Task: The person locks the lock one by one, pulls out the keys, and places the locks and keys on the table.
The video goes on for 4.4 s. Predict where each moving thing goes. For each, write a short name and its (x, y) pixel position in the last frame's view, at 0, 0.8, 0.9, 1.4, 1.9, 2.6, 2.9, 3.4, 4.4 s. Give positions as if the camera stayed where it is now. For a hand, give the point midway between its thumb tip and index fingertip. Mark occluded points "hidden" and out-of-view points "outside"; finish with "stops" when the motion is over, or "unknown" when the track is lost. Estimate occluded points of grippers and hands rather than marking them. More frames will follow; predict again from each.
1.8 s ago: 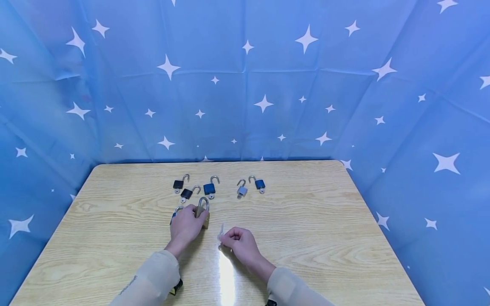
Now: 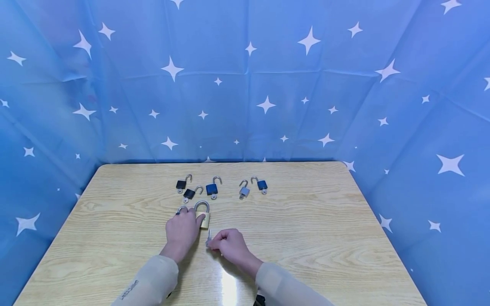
large silver key: (208, 240) (198, 241) stops
left hand: (204, 217) (185, 205) (185, 205) (184, 207) (185, 208) (184, 208) (183, 207) (183, 197) (185, 184)
right hand: (215, 245) (205, 247) (205, 247) (206, 245) (206, 245) (208, 244) (218, 238) (254, 224) (281, 210)

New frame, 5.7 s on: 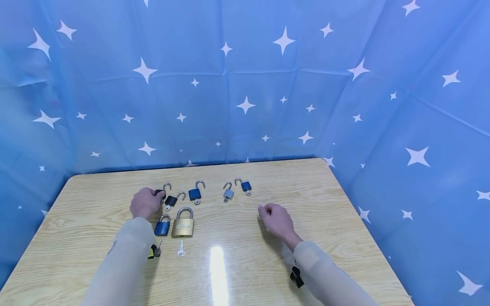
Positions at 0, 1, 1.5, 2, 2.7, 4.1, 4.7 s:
small black padlock: (161, 193) (170, 196) (194, 204) (210, 214) (219, 220) (223, 223) (222, 225)
small silver key: hidden (171, 206) (194, 215) (211, 226) (219, 232) (223, 235) (222, 235)
left hand: (166, 199) (173, 196) (197, 205) (213, 216) (224, 221) (232, 227) (231, 226)
right hand: (267, 213) (260, 211) (258, 209) (247, 208) (234, 205) (227, 208) (226, 214)

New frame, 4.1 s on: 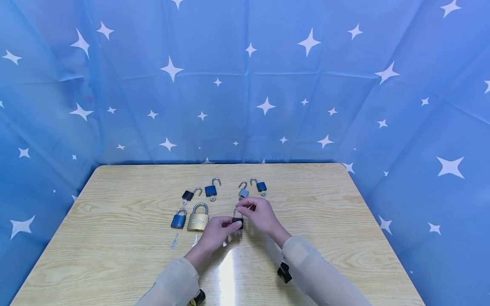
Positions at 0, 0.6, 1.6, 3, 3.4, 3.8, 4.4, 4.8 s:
small black padlock: (238, 221) (237, 223) (234, 220) (232, 215) (233, 215) (234, 216) (231, 211) (227, 210)
left hand: (246, 226) (246, 225) (241, 222) (239, 216) (240, 217) (239, 217) (237, 214) (234, 211)
right hand: (242, 207) (241, 212) (247, 219) (239, 226) (239, 226) (239, 226) (236, 233) (238, 237)

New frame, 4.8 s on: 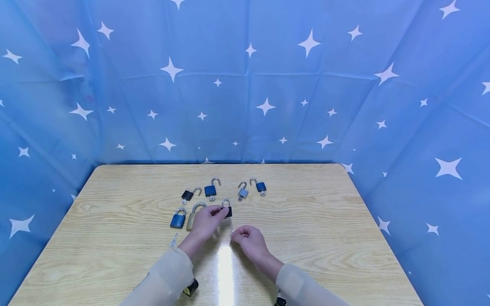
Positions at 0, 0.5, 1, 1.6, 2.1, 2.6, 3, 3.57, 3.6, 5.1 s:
small black padlock: (227, 210) (220, 216) (221, 220) stops
small silver key: (231, 232) (231, 237) (230, 238) (230, 238) (228, 240) (220, 241) stops
left hand: (234, 211) (227, 219) (227, 223) (223, 223) (221, 218) (204, 211) (200, 212) (202, 211) (202, 211) (192, 201)
right hand: (237, 237) (238, 239) (237, 242) (238, 243) (236, 244) (228, 245) (226, 246) (227, 244) (228, 244) (237, 238)

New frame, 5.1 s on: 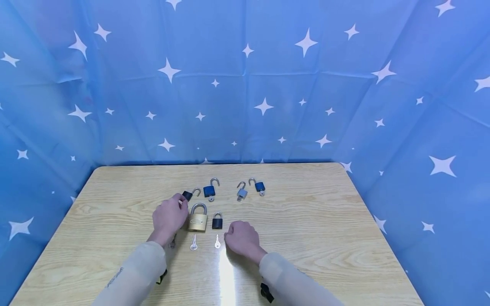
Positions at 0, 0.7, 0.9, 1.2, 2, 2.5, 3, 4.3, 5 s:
small black padlock with key: (188, 196) (187, 196) (187, 196) (188, 195) (186, 194) (188, 190) (206, 196) (239, 217) (240, 219)
left hand: (191, 201) (190, 194) (192, 196) (192, 196) (190, 196) (192, 188) (212, 195) (246, 217) (247, 218)
right hand: (236, 238) (263, 219) (267, 217) (269, 217) (269, 220) (271, 219) (271, 219) (255, 203) (247, 206)

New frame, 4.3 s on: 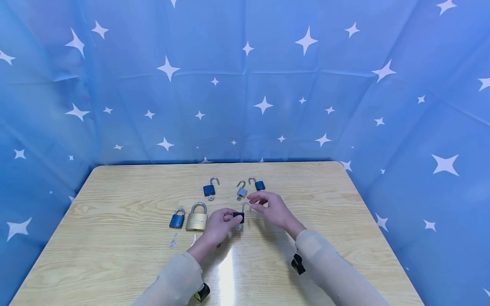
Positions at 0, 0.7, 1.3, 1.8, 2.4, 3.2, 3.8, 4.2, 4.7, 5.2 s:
small black padlock with key: (239, 217) (240, 218) (240, 220) (241, 222) (239, 227) (235, 220) stops
left hand: (246, 216) (247, 218) (248, 221) (249, 222) (248, 227) (244, 220) stops
right hand: (255, 203) (248, 205) (244, 206) (246, 210) (245, 218) (250, 222) (245, 230) stops

